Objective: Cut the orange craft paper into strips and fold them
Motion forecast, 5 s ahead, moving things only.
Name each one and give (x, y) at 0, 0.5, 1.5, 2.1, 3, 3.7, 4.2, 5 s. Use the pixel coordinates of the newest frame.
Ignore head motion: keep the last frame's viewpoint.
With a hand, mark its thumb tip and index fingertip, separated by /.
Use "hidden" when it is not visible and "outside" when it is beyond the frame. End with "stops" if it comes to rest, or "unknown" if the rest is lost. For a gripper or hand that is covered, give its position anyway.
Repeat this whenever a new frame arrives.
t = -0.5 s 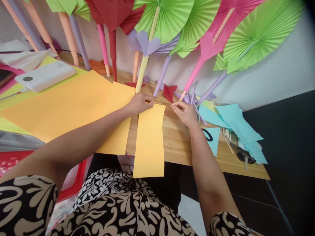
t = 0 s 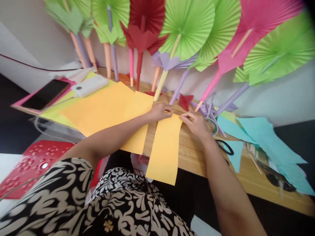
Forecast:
orange paper strip: (165, 148) (192, 110) (176, 131) (175, 130) (175, 131) (174, 131) (175, 131) (177, 138)
right hand: (180, 116)/(179, 119) (225, 81)/(224, 83) (180, 161)/(178, 164) (180, 159)/(180, 164) (182, 160)/(181, 156) (176, 170)/(174, 158) (170, 172)/(168, 156) (174, 166)/(172, 163)

